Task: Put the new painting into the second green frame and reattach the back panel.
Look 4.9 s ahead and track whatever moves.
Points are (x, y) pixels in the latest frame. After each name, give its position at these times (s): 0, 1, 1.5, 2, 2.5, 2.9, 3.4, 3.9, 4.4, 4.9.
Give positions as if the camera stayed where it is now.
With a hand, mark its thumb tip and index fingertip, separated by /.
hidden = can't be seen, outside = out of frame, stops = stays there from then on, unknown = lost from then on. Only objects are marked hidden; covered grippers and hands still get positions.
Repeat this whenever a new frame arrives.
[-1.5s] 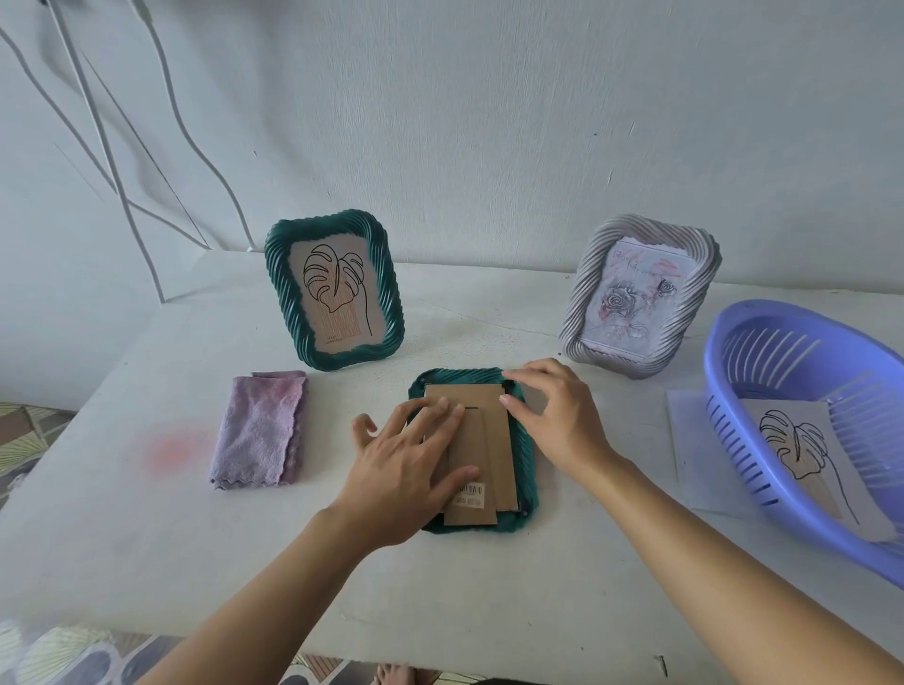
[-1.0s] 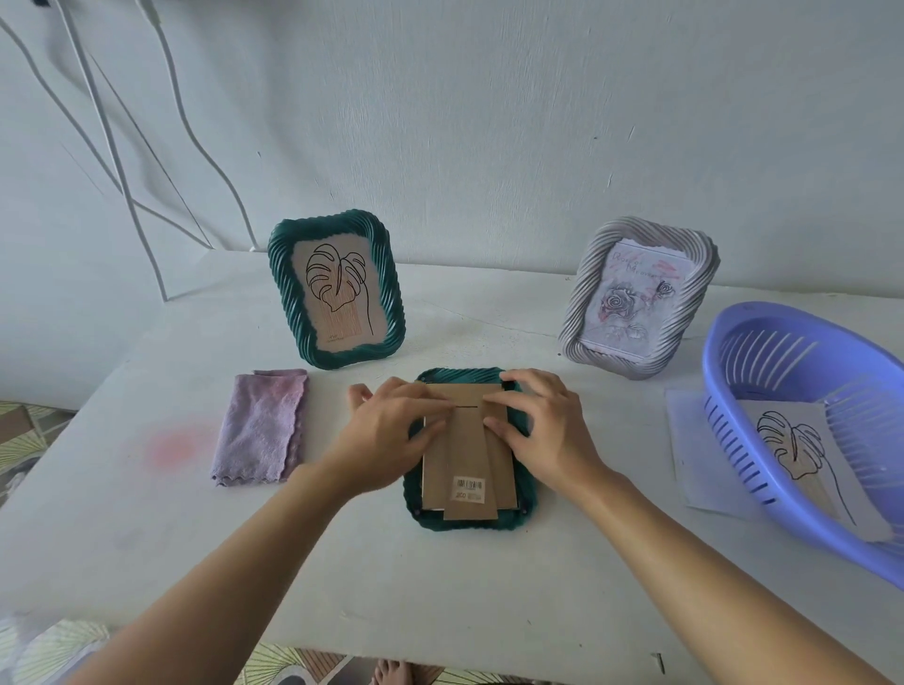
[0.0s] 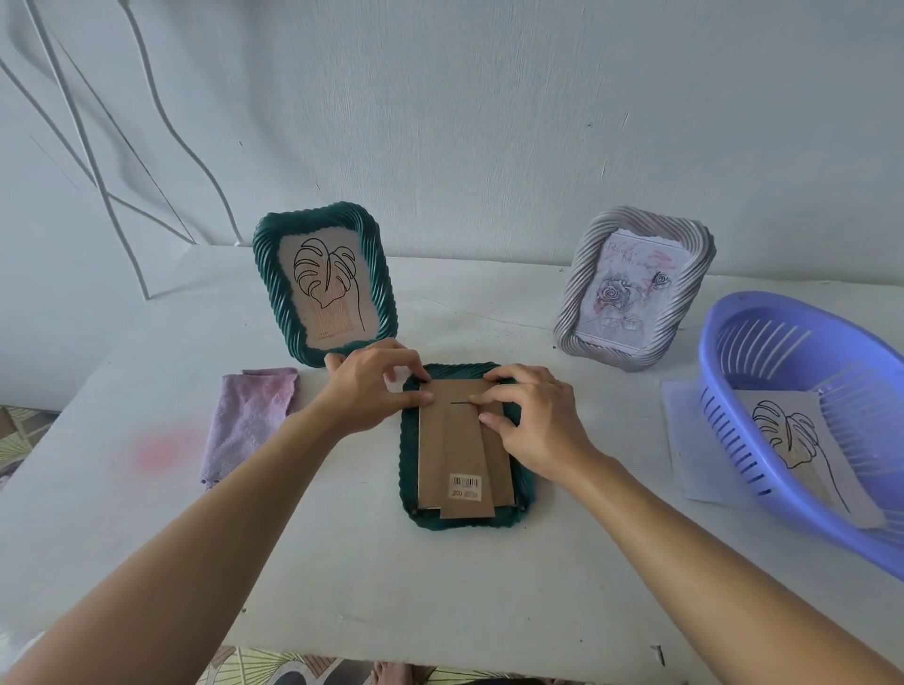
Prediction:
left hand: (435, 388)/(422, 380) (425, 505)/(415, 476) (431, 515)/(415, 494) (425, 507)/(435, 506) (439, 482)/(443, 474) (475, 479)/(475, 443) stops
right hand: (481, 413)/(472, 398) (489, 415)/(472, 400) (452, 438)/(471, 400) (453, 439)/(473, 404) (459, 430)/(470, 399) (487, 421)/(476, 393) (520, 510)/(528, 502) (515, 513)/(525, 506) (515, 506)/(511, 508) (514, 509)/(523, 512)

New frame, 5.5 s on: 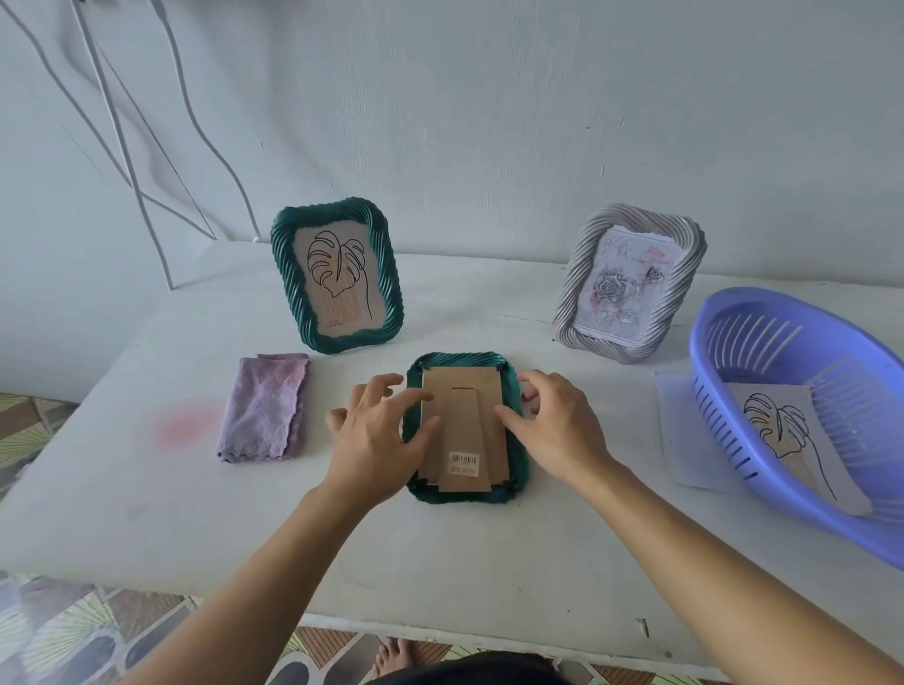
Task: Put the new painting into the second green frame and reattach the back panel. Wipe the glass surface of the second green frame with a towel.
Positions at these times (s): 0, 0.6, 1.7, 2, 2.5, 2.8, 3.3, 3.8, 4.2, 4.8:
green picture frame with flower print: (465, 427) (468, 423) (433, 388) (386, 391) (451, 425) stops
folded lilac towel: (264, 407) (264, 407) (264, 407) (264, 407) (264, 407) (264, 407) (264, 407) (266, 407) (284, 415) (425, 416)
left hand: (437, 412)/(432, 393) (439, 412)/(435, 382) (430, 380)/(453, 336) (339, 364)/(365, 331) (398, 421)/(401, 394) (410, 428)/(413, 403) (333, 407)/(338, 390) (253, 403)/(257, 375) (260, 413)/(288, 378) (427, 412)/(426, 381)
right hand: (498, 406)/(516, 382) (495, 401)/(512, 369) (468, 357)/(461, 324) (440, 378)/(448, 347) (488, 400)/(483, 372) (500, 411)/(495, 376) (466, 397)/(455, 377) (434, 384)/(433, 367) (469, 382)/(466, 358) (496, 396)/(490, 367)

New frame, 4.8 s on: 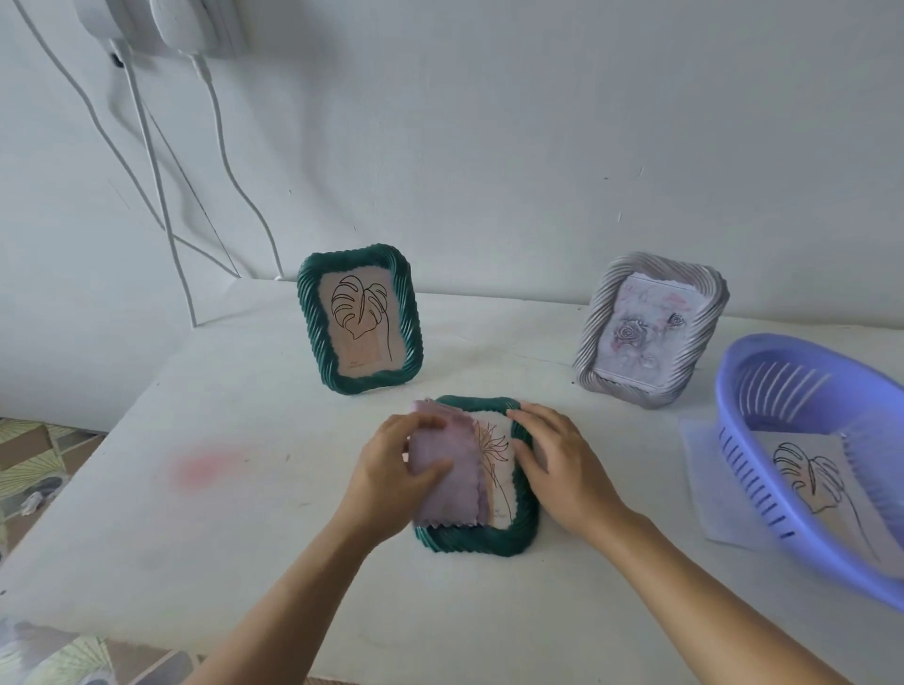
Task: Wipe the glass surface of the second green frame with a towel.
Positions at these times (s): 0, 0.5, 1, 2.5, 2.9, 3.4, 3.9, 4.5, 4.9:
folded lilac towel: (446, 463) (441, 469) (436, 463) (465, 391) (468, 419) (463, 431) (461, 473) (466, 429) (492, 456)
left hand: (449, 460)/(448, 428) (424, 450)/(431, 433) (410, 435)/(421, 425) (438, 512)/(432, 475) (436, 522)/(431, 472) (458, 546)/(437, 471) stops
right hand: (518, 443)/(511, 411) (463, 454)/(459, 427) (421, 472)/(421, 429) (504, 407)/(487, 380) (480, 453)/(467, 427) (465, 462)/(457, 447) (481, 499)/(457, 483) (478, 452)/(464, 429) (506, 478)/(492, 463)

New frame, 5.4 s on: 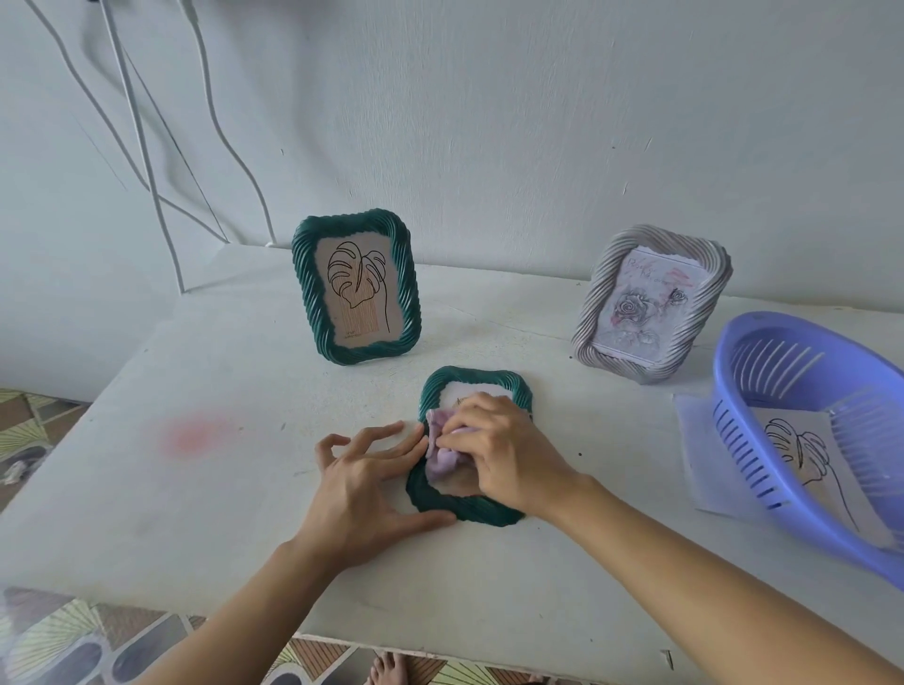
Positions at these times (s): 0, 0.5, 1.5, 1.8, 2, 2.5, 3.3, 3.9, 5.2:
folded lilac towel: (448, 441) (487, 406) (495, 392) (454, 400) (451, 422) (469, 464) (478, 470) (479, 468) (299, 428)
left hand: (455, 516)/(439, 436) (456, 513)/(433, 438) (455, 515)/(433, 439) (454, 514)/(434, 441) (455, 513)/(436, 436) (451, 454)/(436, 436) (450, 408)/(438, 417) (461, 416)/(446, 415) (279, 439)/(272, 408)
right hand: (462, 443)/(448, 450) (522, 422)/(492, 416) (521, 398)/(498, 399) (462, 402)/(454, 397) (452, 437)/(448, 435) (467, 438)/(458, 411) (484, 404)/(482, 407) (477, 413)/(471, 402) (301, 435)/(308, 385)

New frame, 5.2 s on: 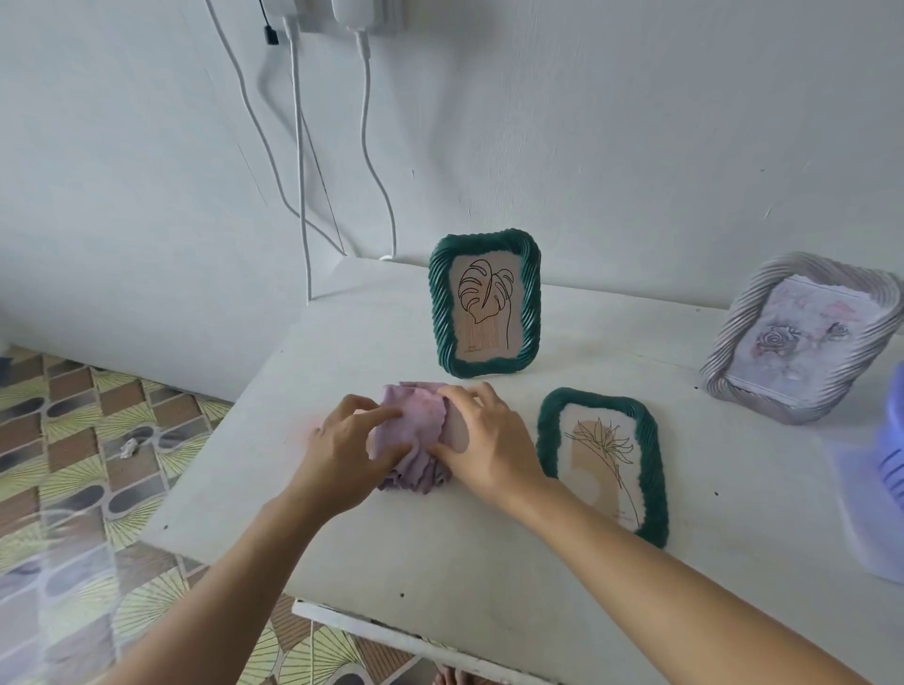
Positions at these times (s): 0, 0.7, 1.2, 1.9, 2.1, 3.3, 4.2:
green picture frame with flower print: (603, 466) (603, 466) (606, 469) (636, 452) (648, 419) (655, 293) (649, 307)
folded lilac towel: (412, 436) (395, 430) stops
left hand: (408, 446)/(400, 415) (554, 426)/(540, 401) (566, 457)/(543, 402) (573, 399)/(573, 406) (582, 372)/(588, 376) (604, 270)/(618, 243) (596, 298)/(619, 252)
right hand: (429, 444)/(437, 396) (629, 422)/(637, 405) (631, 462)/(661, 417) (685, 408)/(684, 406) (702, 381)/(701, 385) (697, 270)/(696, 241) (686, 307)/(693, 260)

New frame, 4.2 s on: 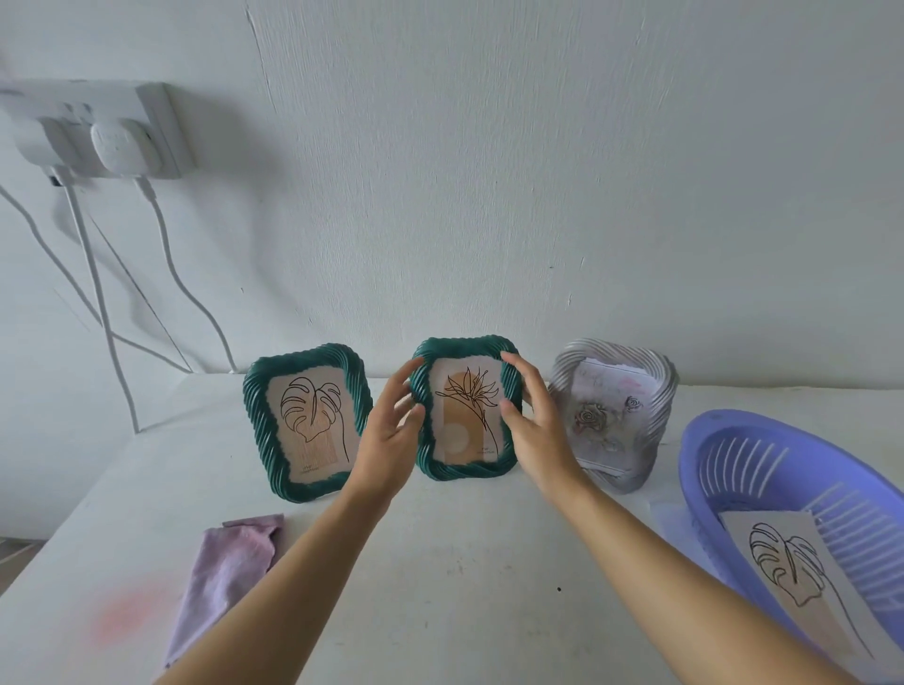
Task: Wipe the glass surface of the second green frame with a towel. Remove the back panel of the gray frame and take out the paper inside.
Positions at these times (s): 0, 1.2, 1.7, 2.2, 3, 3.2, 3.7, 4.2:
gray picture frame with rose print: (612, 412) (609, 413) (612, 397) (502, 518) (463, 572) (463, 576) (453, 567) (428, 574)
left hand: (415, 405)/(427, 359) (573, 393)/(578, 349) (559, 392)/(594, 355) (447, 473)/(464, 434) (433, 549)/(425, 500) (504, 593)/(472, 517) (511, 605)/(471, 535) (410, 551)/(421, 515)
right hand: (504, 400)/(500, 356) (667, 387)/(666, 350) (681, 358)/(668, 346) (571, 448)/(573, 426) (493, 500)/(500, 492) (485, 497)/(496, 489) (459, 479)/(476, 491) (450, 481)/(443, 475)

